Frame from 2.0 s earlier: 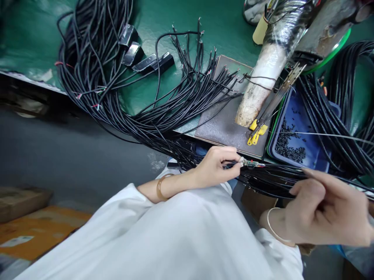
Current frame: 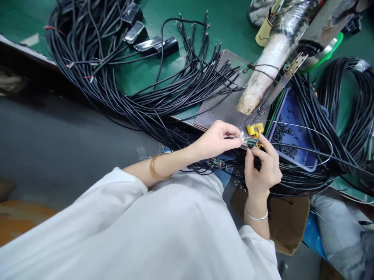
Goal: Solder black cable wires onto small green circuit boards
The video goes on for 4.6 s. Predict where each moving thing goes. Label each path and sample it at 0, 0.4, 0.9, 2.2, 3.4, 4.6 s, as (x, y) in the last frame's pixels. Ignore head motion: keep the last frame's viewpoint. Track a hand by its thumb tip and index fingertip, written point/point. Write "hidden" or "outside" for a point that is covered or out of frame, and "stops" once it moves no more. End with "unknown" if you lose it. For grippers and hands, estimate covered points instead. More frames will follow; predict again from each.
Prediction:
small green circuit board with black lead: (251, 142) (252, 134) (255, 129) (252, 131) (257, 128) (258, 127)
black cable with stripped wires: (231, 137) (233, 131) (236, 124) (235, 127) (235, 123) (235, 124)
thin silver solder wire: (331, 144) (335, 142) (337, 134) (333, 136) (338, 132) (341, 130)
left hand: (243, 143)/(237, 148) (244, 135)/(240, 142) (247, 129)/(249, 134) (243, 132)/(245, 137) (246, 127)/(247, 132) (245, 128)/(246, 133)
right hand: (248, 151)/(252, 151) (250, 146)/(252, 148) (252, 140)/(254, 142) (248, 143)/(249, 145) (252, 141)/(255, 143) (254, 142)/(257, 144)

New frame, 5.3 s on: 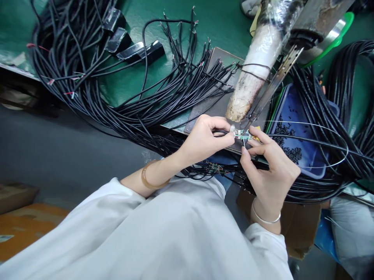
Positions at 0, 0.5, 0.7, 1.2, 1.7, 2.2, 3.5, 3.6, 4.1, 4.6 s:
thin silver solder wire: (345, 143) (353, 141) (348, 142) (346, 142) (350, 140) (347, 143) (342, 138) (342, 136) (335, 127) (344, 142)
right hand: (245, 151)/(247, 156) (249, 152)/(250, 154) (247, 151)/(248, 154) (245, 153)/(248, 156) (246, 149)/(248, 149) stops

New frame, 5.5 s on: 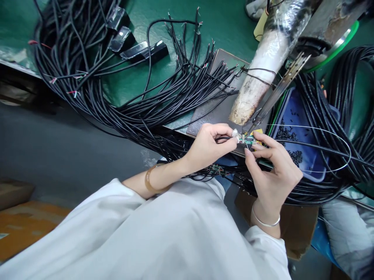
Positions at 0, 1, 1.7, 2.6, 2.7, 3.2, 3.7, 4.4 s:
small green circuit board with black lead: (249, 141) (251, 140) (254, 142) (250, 142) (248, 142) (243, 154) (247, 141) (253, 146)
black cable with stripped wires: (224, 138) (228, 136) (233, 139) (226, 139) (223, 142) (220, 156) (223, 140) (227, 147)
thin silver solder wire: (348, 147) (349, 144) (352, 145) (347, 145) (345, 145) (359, 159) (339, 142) (342, 142)
left hand: (239, 141)/(236, 147) (241, 140)/(238, 149) (244, 144)/(241, 153) (241, 141)/(235, 143) (240, 142)/(234, 144) (235, 159)/(235, 158) (239, 139)/(237, 142) (241, 149)/(237, 153)
right hand: (248, 151)/(251, 156) (249, 147)/(251, 152) (253, 151)/(255, 155) (250, 150)/(252, 155) (249, 151)/(251, 157) (253, 158)/(254, 158) (255, 137)/(260, 142) (260, 141)/(265, 146)

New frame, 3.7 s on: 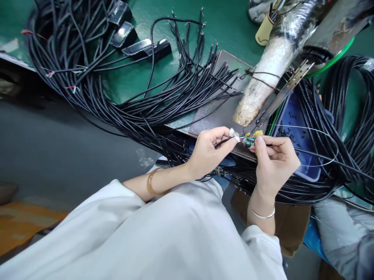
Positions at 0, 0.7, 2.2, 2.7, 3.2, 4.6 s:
small green circuit board with black lead: (248, 142) (254, 147) (254, 144) (245, 161) (231, 161) (246, 154)
black cable with stripped wires: (225, 141) (229, 148) (229, 148) (220, 161) (209, 165) (224, 151)
thin silver solder wire: (335, 145) (338, 145) (338, 153) (342, 150) (346, 148) hidden
yellow plastic clip: (257, 136) (257, 136) (257, 136) (257, 136) (255, 140) (253, 145)
left hand: (241, 139)/(238, 143) (243, 149)/(238, 154) (244, 145)/(240, 148) (232, 163)/(230, 166) (220, 166)/(221, 165) (240, 153)/(232, 158)
right hand: (257, 138)/(261, 143) (261, 142)/(266, 147) (251, 150)/(254, 155) unknown

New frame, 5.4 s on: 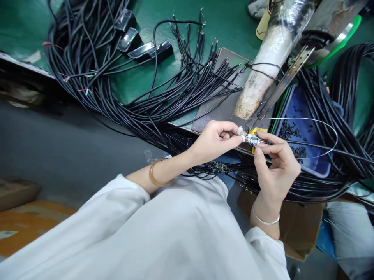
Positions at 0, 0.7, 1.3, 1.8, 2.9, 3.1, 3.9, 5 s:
small green circuit board with black lead: (253, 139) (255, 136) (256, 136) (256, 136) (254, 149) (254, 148) (253, 137) (255, 134)
thin silver solder wire: (335, 135) (335, 130) (338, 130) (339, 131) (336, 143) (334, 142) (337, 136) (342, 130)
left hand: (246, 139)/(240, 144) (245, 136)/(241, 141) (245, 136)/(242, 140) (245, 137)/(241, 141) (242, 145)/(235, 152) (242, 145)/(234, 152) (242, 138)/(235, 144) (241, 136)/(234, 142)
right hand: (255, 150)/(259, 153) (256, 145)/(259, 148) (256, 145)/(260, 149) (257, 146)/(260, 150) (250, 157)/(252, 161) (248, 158)/(250, 162) (251, 150)/(254, 153) (253, 146)/(256, 149)

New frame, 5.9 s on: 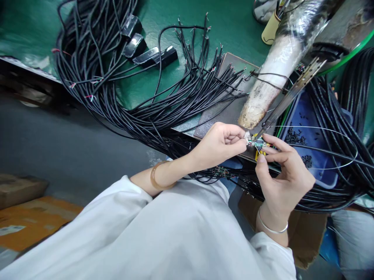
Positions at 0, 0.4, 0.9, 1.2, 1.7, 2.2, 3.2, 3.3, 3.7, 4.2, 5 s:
small green circuit board with black lead: (260, 144) (259, 145) (260, 143) (260, 143) (259, 144) (256, 145) (256, 149) (256, 151) (251, 179) (254, 178) (258, 161)
black cable with stripped wires: (237, 139) (237, 141) (239, 137) (239, 138) (238, 138) (236, 139) (236, 143) (236, 146) (235, 180) (238, 178) (236, 161)
thin silver solder wire: (355, 146) (355, 146) (357, 143) (358, 143) (356, 144) (354, 145) (357, 149) (355, 152) (310, 144) (312, 145) (362, 158)
left hand: (248, 146)/(242, 151) (247, 149)/(239, 153) (248, 145)/(236, 148) (248, 145)/(238, 150) (247, 147)/(237, 151) (244, 148)/(237, 152) (246, 150)/(239, 155) (248, 155)/(241, 159) (214, 141)/(216, 140) (3, 22)/(45, 42) (250, 161)/(248, 163)
right hand: (257, 157)/(262, 160) (258, 156)/(261, 159) (260, 153)/(261, 157) (260, 155)/(261, 160) (260, 154)/(261, 159) (256, 157)/(259, 162) (256, 158)/(258, 163) (258, 161)/(260, 164) (257, 179)/(260, 176) (260, 178)/(261, 177) (265, 153)/(266, 157)

